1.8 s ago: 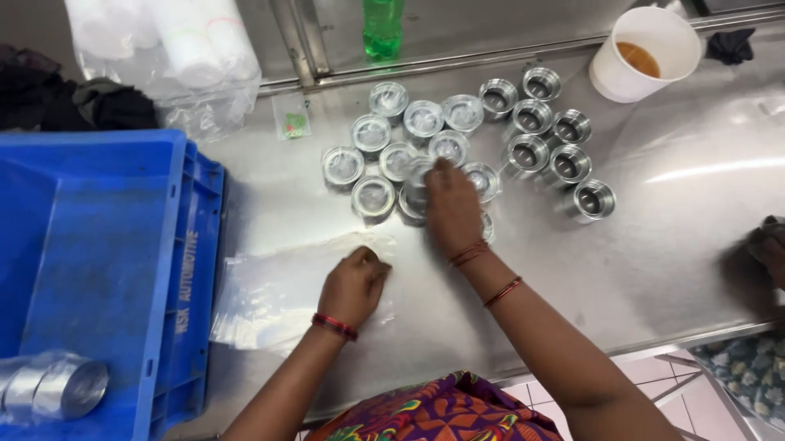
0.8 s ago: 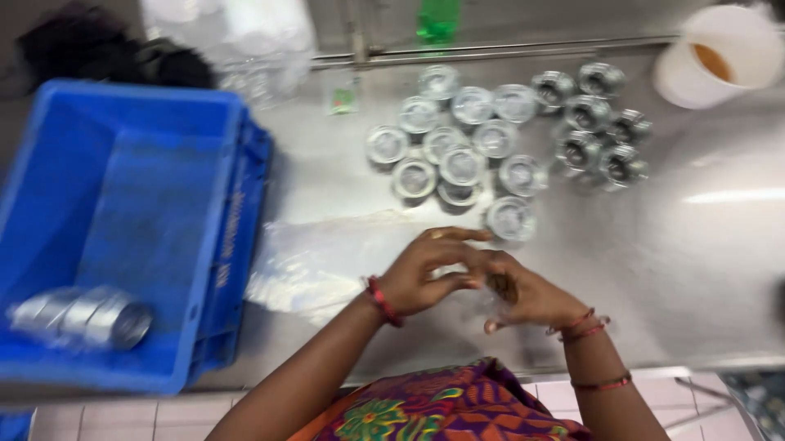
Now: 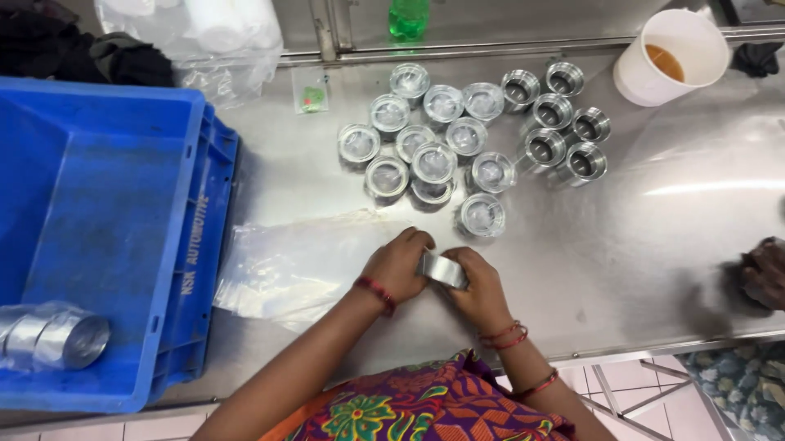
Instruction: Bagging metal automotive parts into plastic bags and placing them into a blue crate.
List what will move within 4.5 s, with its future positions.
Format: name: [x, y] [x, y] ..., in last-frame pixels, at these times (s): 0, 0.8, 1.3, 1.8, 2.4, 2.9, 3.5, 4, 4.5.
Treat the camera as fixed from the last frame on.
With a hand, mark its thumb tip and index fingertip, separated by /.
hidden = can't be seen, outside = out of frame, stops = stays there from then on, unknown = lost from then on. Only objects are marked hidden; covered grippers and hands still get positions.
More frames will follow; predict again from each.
metal ring part: [443, 269] [495, 172] [495, 172] [495, 172] hidden hidden hidden hidden hidden
metal ring part: [585, 162] [580, 165] [494, 281] [454, 269] [507, 163] [501, 163] [485, 166] hidden hidden
bagged metal ring part: [433, 163] [433, 163] [433, 163] [433, 163] [441, 160] [439, 187] hidden hidden hidden
stack of bagged metal parts: hidden hidden hidden hidden hidden hidden hidden [336, 207] [118, 322]
left hand: [430, 273]/[426, 250] [427, 255]/[425, 255] [458, 282]/[461, 279] [446, 280]/[445, 251] [448, 196]/[454, 130] [450, 209]/[451, 170] [431, 198]/[436, 180] [332, 225]/[313, 181] [127, 264]/[143, 266]
right hand: [442, 278]/[448, 254] [553, 182]/[605, 138] [479, 285]/[486, 252] [452, 275]/[464, 263] [529, 178]/[527, 160] [484, 191]/[487, 143] [479, 189]/[479, 142] [349, 246]/[359, 175] [79, 367]/[84, 296]

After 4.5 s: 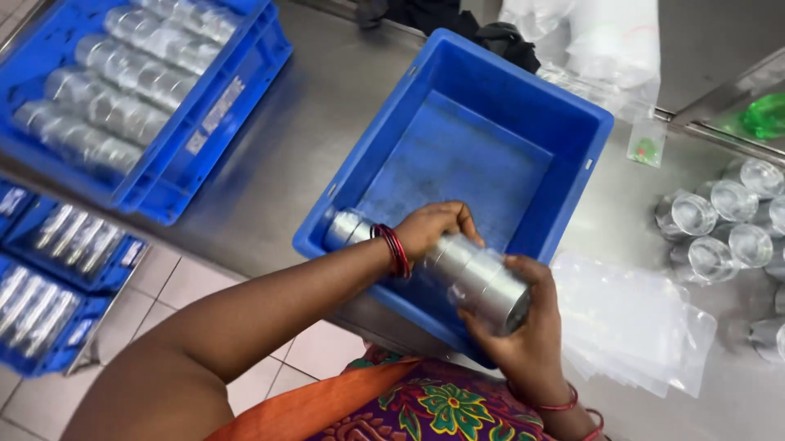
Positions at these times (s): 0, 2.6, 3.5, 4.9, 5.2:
stack of bagged metal parts: [476, 282] [454, 289] stops
stack of bagged metal parts: hidden [730, 257] [415, 224] [383, 198] [383, 198]
left hand: [457, 225]/[471, 233] [753, 272]/[709, 216] [445, 194]/[437, 195] [765, 264]/outside outside
right hand: [465, 312]/[514, 259] [755, 298]/[780, 264] [454, 184]/[443, 189] outside outside

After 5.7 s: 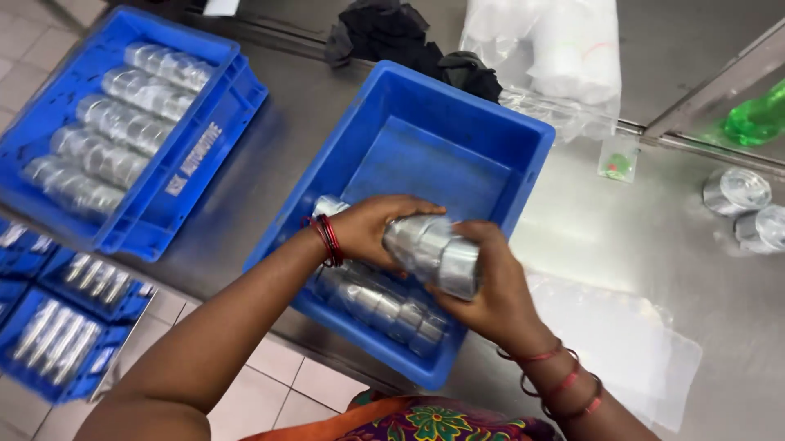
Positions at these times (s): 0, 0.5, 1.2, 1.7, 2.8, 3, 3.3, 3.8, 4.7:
stack of bagged metal parts: [432, 254] [421, 266] [408, 263] [431, 269] stops
metal ring part: hidden hidden hidden outside [749, 357] [732, 351] outside [728, 288] [728, 288]
metal ring part: outside outside outside outside outside outside outside outside [718, 361]
left hand: [407, 276]/[440, 215] [418, 293]/[429, 249] [395, 219]/[374, 213] [672, 396]/[667, 388] [743, 377]/[732, 341] [697, 344]/[697, 329] [695, 347]/[693, 331] [697, 362]/[694, 361] [736, 382]/[738, 349]
right hand: [432, 289]/[458, 230] [438, 295]/[447, 260] [430, 302]/[430, 265] outside [719, 352]/[722, 340] [736, 371]/[746, 351] [766, 348]/[784, 331] outside [722, 370]/[735, 358]

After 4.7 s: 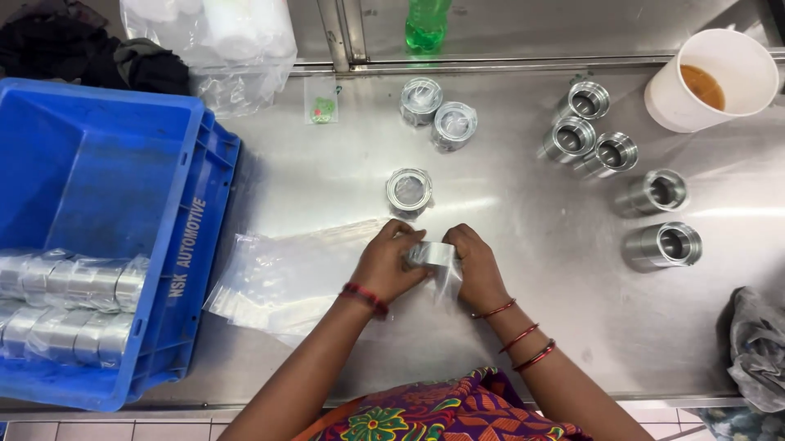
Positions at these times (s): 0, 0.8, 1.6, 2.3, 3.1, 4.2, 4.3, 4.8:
metal ring part: [432, 255] [437, 161] stops
metal ring part: [573, 137] [565, 135] [435, 275] [462, 250] [477, 165] stops
metal ring part: [587, 100] [587, 100] [587, 100] [587, 100] [518, 226] [445, 267] [454, 261] [468, 208]
left hand: [429, 269]/[427, 240] [426, 283]/[423, 277] [449, 255]/[449, 247] [435, 266]/[434, 237] [410, 257]/[408, 258] [434, 270]/[437, 251] [437, 267]/[439, 252] [429, 296]/[431, 288]
right hand: [438, 261]/[446, 247] [534, 156]/[601, 101] [423, 294]/[424, 240] [451, 257]/[466, 240] [507, 244]/[507, 209] [451, 292]/[451, 261] [445, 285]/[451, 258] [506, 215]/[501, 187]

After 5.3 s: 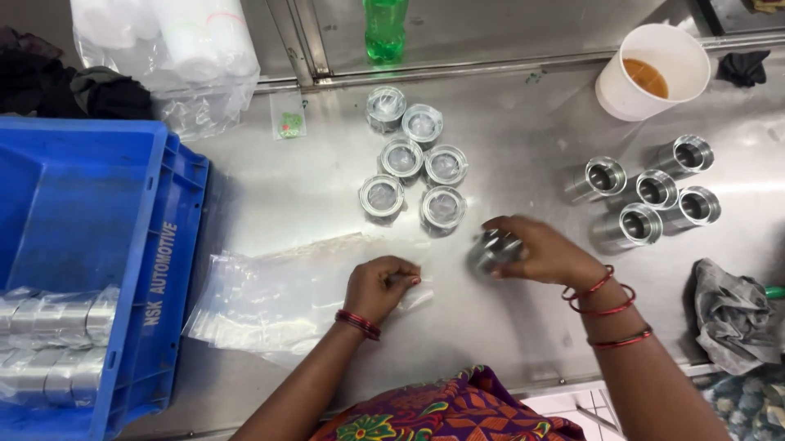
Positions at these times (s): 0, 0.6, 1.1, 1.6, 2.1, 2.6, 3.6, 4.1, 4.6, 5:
metal ring part: [497, 250] [432, 283] [446, 275] [507, 145] stops
metal ring part: [604, 176] [604, 176] [604, 176] [593, 183] [469, 282] [410, 282] [500, 186] stops
metal ring part: [697, 205] [697, 205] [697, 205] [697, 205] [697, 205] [697, 205] [697, 205] [607, 287] [485, 294] [441, 276]
left hand: [416, 278]/[415, 273] [421, 279]/[422, 268] [424, 282]/[426, 259] [416, 282]/[415, 282] [431, 307]/[438, 298] [414, 294]/[404, 250] [423, 291]/[418, 285] [425, 282]/[423, 282] [447, 290]/[446, 286] [417, 295]/[414, 269]
right hand: [499, 265]/[487, 220] [414, 283]/[417, 262] [436, 283]/[448, 266] [578, 199]/[592, 157] [464, 286]/[457, 270] [432, 276]/[436, 261] [552, 248]/[610, 227] [557, 300]/[610, 261] [468, 309]/[464, 265] [433, 277]/[447, 271]

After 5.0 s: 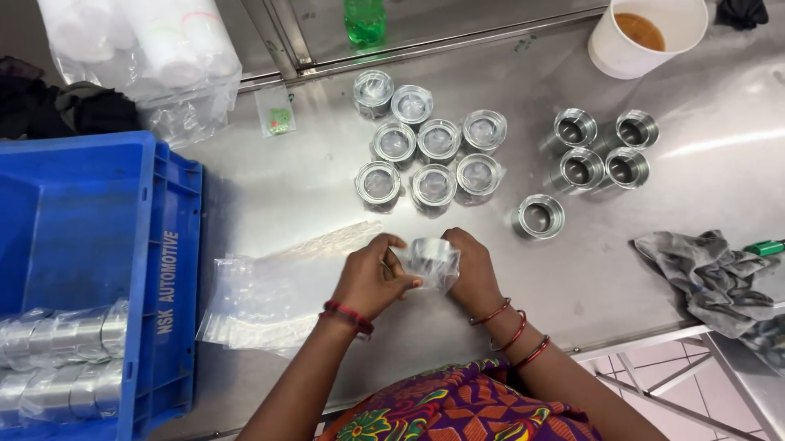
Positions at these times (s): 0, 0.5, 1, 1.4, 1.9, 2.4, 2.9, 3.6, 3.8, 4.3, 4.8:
metal ring part: [430, 257] [430, 257] [438, 247] [443, 252] [473, 192] stops
metal ring part: [540, 217] [540, 217] [540, 217] [540, 217] [539, 221] [452, 283] [436, 270] [468, 246] [468, 232] [467, 200] [467, 200]
metal ring part: [580, 168] [580, 168] [580, 168] [580, 168] [580, 168] [580, 168] [580, 168] [580, 168] [580, 168] [561, 201] [485, 270]
left hand: [416, 279]/[411, 253] [432, 275]/[429, 247] [427, 273]/[426, 235] [429, 265]/[426, 239] [407, 278]/[404, 269] [416, 281]/[416, 275] [425, 274]/[425, 264] [390, 268]/[392, 251] [407, 285]/[412, 279] [421, 268]/[421, 266] [440, 272]/[438, 270]
right hand: [431, 260]/[444, 252] [433, 263]/[445, 253] [443, 252]/[449, 248] [466, 264]/[464, 243] [519, 224]/[540, 177] [459, 303]/[456, 251] [440, 268]/[426, 246] [474, 279]/[475, 249] [460, 253]/[505, 190] [538, 222]/[564, 187] [469, 283]/[461, 248]

